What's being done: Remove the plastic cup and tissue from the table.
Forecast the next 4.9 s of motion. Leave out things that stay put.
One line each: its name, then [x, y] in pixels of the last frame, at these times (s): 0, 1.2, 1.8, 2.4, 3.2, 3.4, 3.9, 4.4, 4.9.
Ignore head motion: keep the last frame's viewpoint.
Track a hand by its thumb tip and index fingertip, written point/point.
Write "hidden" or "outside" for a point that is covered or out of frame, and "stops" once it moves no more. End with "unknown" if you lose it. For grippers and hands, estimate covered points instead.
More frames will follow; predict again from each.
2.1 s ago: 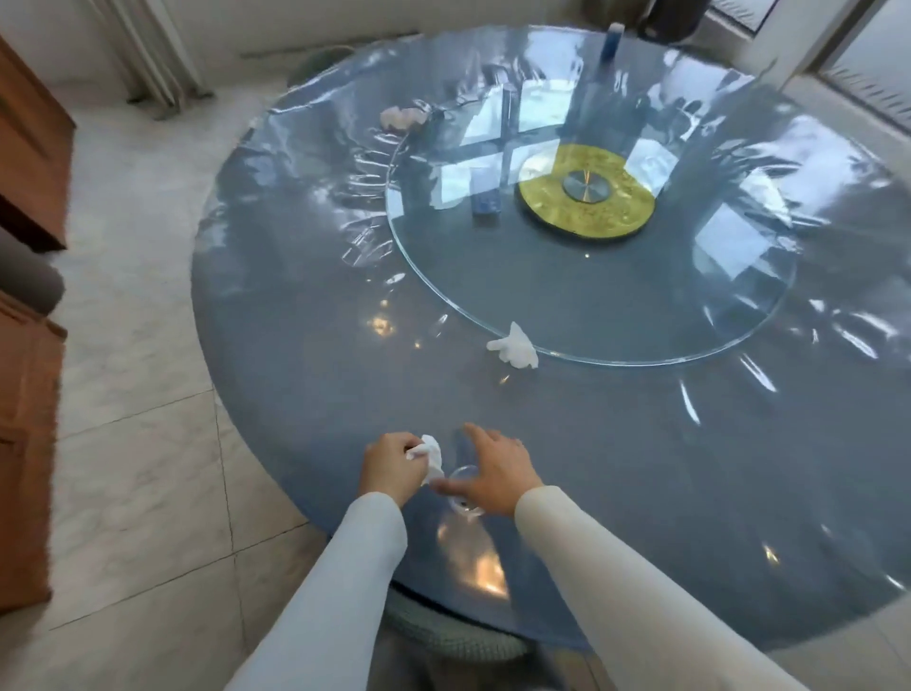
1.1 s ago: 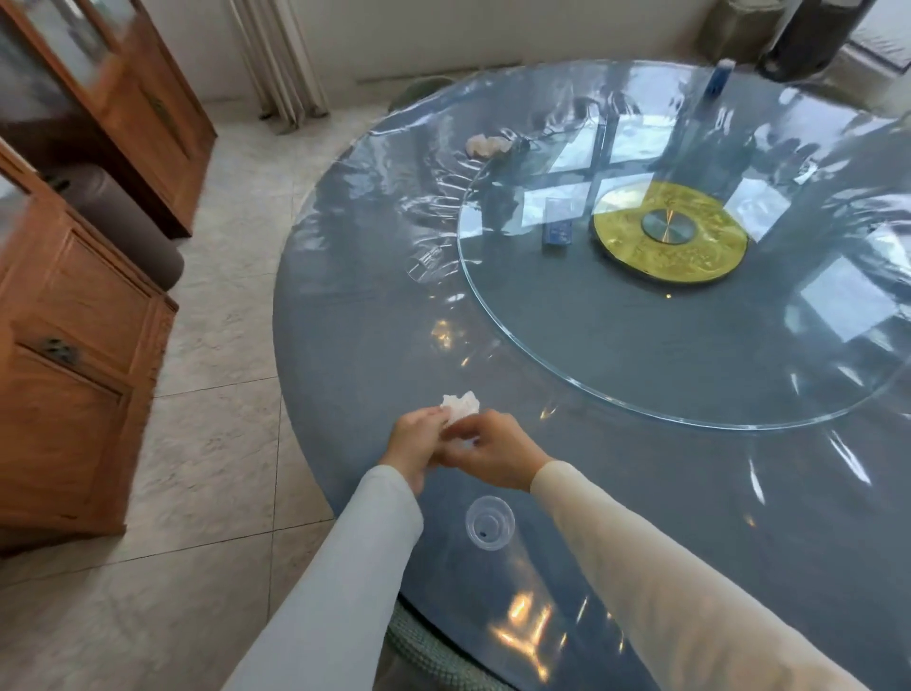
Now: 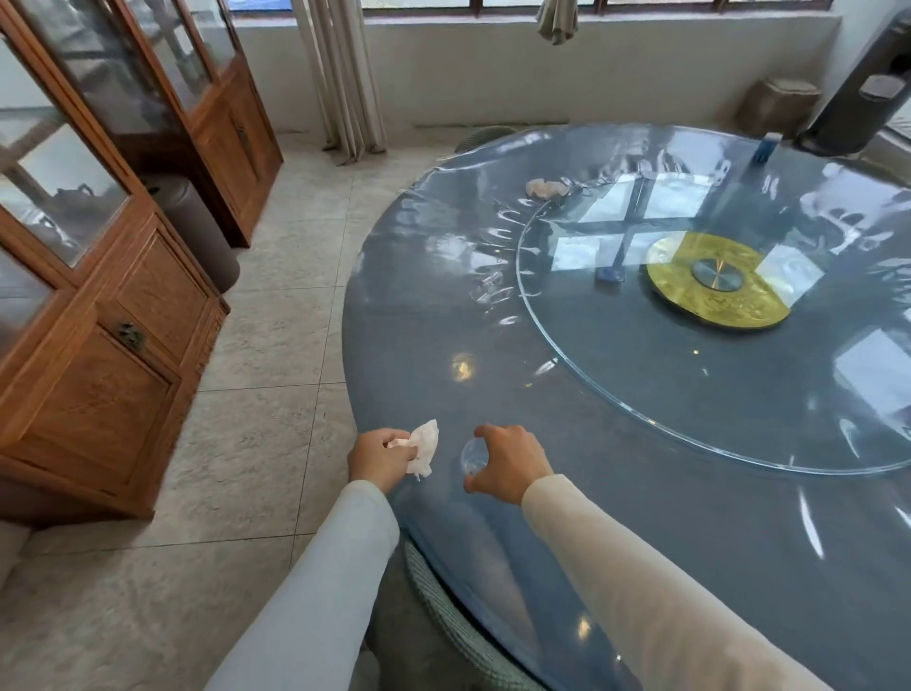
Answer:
crumpled white tissue: [420, 447] [329, 266] [399, 246] [421, 245] [417, 246] [417, 246] [410, 246] [400, 230] [430, 187]
clear plastic cup: [475, 457] [399, 269] [418, 271] [420, 274] [420, 274] [418, 274] [439, 259] [452, 258] [454, 261]
clear plastic cup: [494, 289] [494, 289] [494, 289] [494, 289] [421, 260] hidden hidden hidden hidden
left hand: [414, 450]/[413, 440] [322, 265]/[329, 261] [392, 245]/[399, 245] [416, 240]/[424, 241] [411, 242]/[420, 240] [411, 241]/[420, 241] [402, 243]/[410, 242] [393, 226]/[402, 226] [424, 186]/[431, 184]
right hand: [465, 482]/[478, 442] [385, 278]/[409, 267] [398, 269]/[431, 272] [467, 277]/[500, 297] [401, 248]/[429, 249] [404, 266]/[427, 265] [424, 255]/[443, 255] [433, 251]/[457, 253] [461, 198]/[480, 204]

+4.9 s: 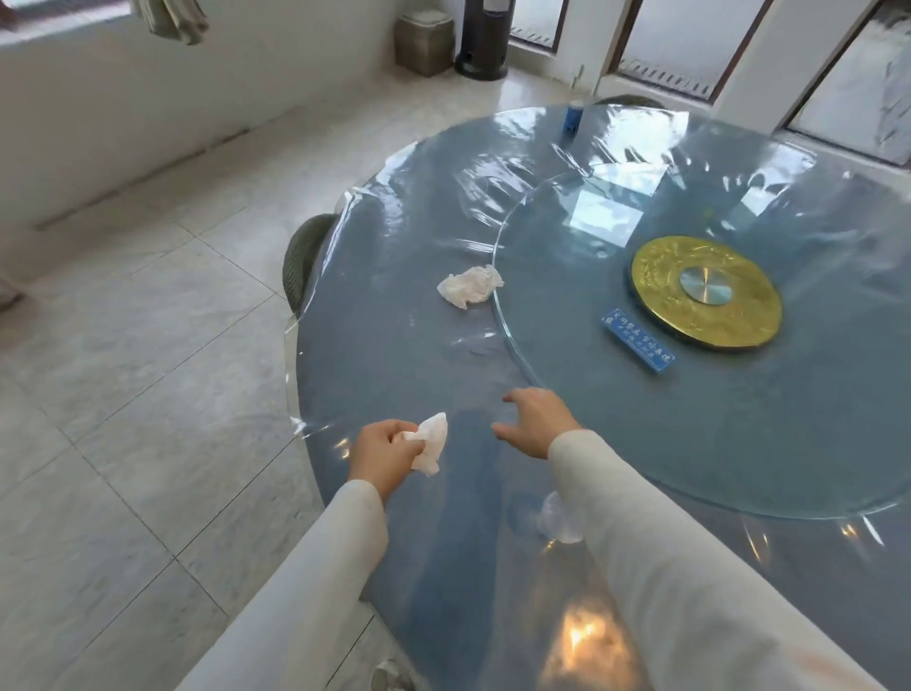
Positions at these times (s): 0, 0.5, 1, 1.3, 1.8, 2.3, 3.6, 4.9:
crumpled white tissue: [428, 443] [432, 366] [403, 382] [389, 384] [436, 503] [455, 500] [198, 336] [355, 149]
crumpled beige tissue: [470, 285] [470, 285] [452, 287] [441, 388] [450, 462] hidden hidden hidden
clear plastic cup: [559, 519] [559, 519] [559, 519] [559, 519] hidden hidden [287, 307] [401, 171]
left hand: [418, 449]/[423, 436] [426, 370]/[429, 362] [396, 386]/[396, 377] [383, 389]/[384, 380] [445, 492]/[467, 480] [452, 502]/[451, 485] [186, 336]/[184, 331] [351, 143]/[355, 144]
right hand: [497, 427]/[507, 404] [461, 318]/[460, 307] [462, 302]/[456, 308] [446, 388]/[447, 392] [471, 503]/[457, 486] [499, 524]/[496, 485] [256, 320]/[291, 294] [380, 166]/[406, 163]

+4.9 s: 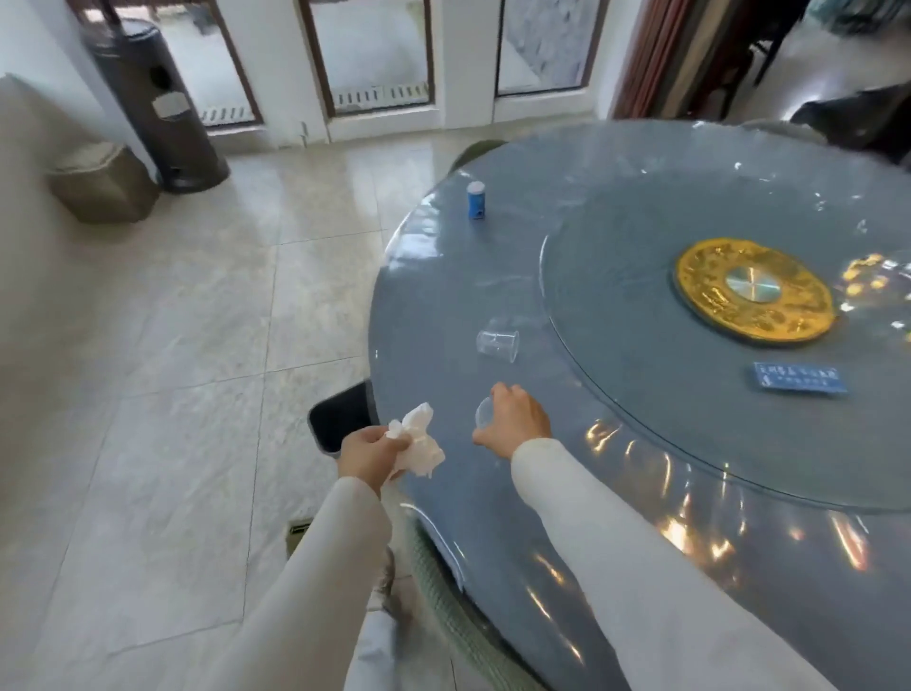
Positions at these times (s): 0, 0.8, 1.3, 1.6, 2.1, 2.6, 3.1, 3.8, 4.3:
crumpled white tissue: [416, 440] [435, 375] [447, 358] [454, 359] [451, 367] [441, 383] [422, 369] [277, 354] [337, 412]
clear plastic cup: [485, 415] [495, 412] [495, 412] [495, 412] [495, 412] [486, 412] [464, 378] [322, 346] [364, 412]
clear plastic cup: [498, 345] [498, 345] [498, 345] [501, 338] [502, 371] hidden hidden hidden hidden
left hand: [407, 439]/[404, 434] [427, 369]/[428, 368] [438, 353]/[438, 353] [445, 354]/[446, 353] [444, 363]/[441, 359] [433, 378]/[430, 374] [413, 365]/[411, 363] [272, 352]/[272, 354] [331, 413]/[335, 415]
right hand: [477, 436]/[495, 404] [462, 372]/[514, 357] [499, 359]/[513, 328] [495, 348]/[514, 331] [481, 385]/[511, 353] [463, 426]/[494, 385] [449, 385]/[472, 354] [300, 336]/[331, 331] [347, 407]/[370, 399]

